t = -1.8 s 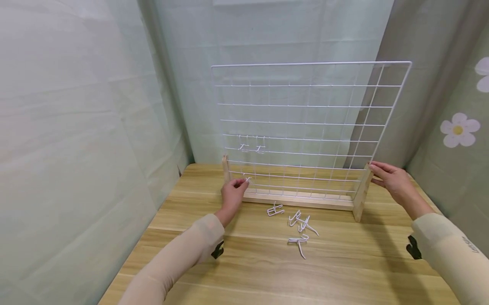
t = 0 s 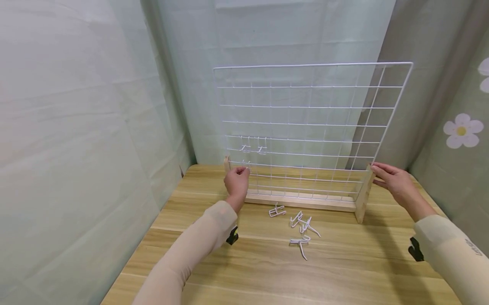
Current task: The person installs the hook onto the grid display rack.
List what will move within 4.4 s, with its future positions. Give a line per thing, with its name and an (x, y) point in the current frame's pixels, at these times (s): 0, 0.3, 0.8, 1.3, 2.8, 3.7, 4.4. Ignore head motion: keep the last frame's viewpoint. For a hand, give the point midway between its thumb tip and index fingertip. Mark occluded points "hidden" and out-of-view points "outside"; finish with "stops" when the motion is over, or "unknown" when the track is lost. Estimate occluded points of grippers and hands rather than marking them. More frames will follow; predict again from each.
left hand: (239, 169) (239, 170) (240, 170) (240, 170) (240, 178) (241, 185) (252, 195)

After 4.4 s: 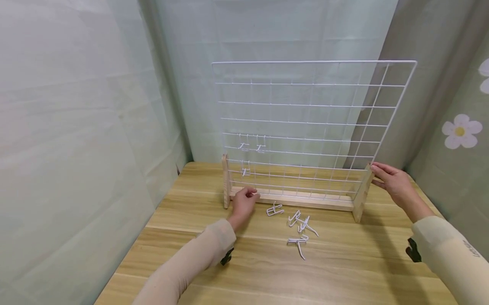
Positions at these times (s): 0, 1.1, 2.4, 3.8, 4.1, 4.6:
white wire hook: (274, 209) (277, 209) (278, 209) (265, 183) (263, 175) (261, 168)
left hand: (250, 194) (268, 208) (268, 210) (255, 186) (253, 178) (253, 170)

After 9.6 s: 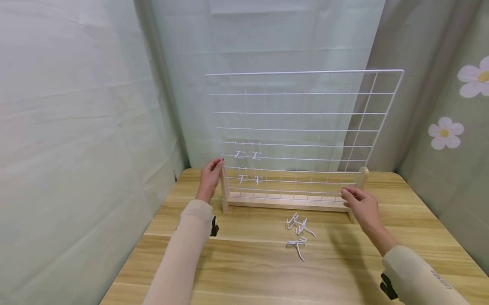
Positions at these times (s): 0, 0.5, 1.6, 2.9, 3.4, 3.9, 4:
right hand: (336, 189) (322, 193) (305, 212) (303, 223) (301, 223) (300, 227) (300, 227)

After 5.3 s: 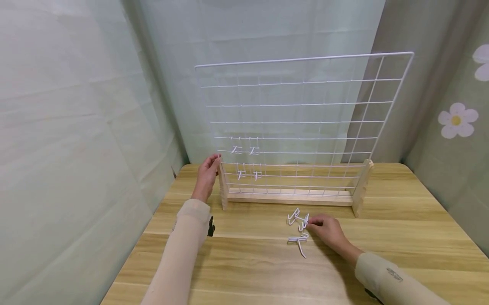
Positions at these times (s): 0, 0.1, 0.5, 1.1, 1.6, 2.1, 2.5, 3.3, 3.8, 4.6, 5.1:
white wire hook: (305, 223) (305, 223) (306, 223) (315, 216) (317, 208) (319, 200) (322, 194) (335, 176) (338, 164) (336, 148) (335, 144)
right hand: (299, 225) (300, 225) (302, 225) (310, 218) (311, 211) (312, 204) (315, 196) (329, 178) (332, 166) (328, 150) (328, 146)

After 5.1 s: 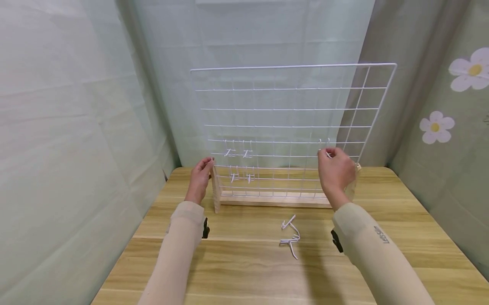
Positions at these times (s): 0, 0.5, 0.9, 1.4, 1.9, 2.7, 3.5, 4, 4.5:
right hand: (318, 150) (316, 151) (315, 153) (313, 159) (312, 166) (308, 177) (300, 187) (297, 196) (293, 207)

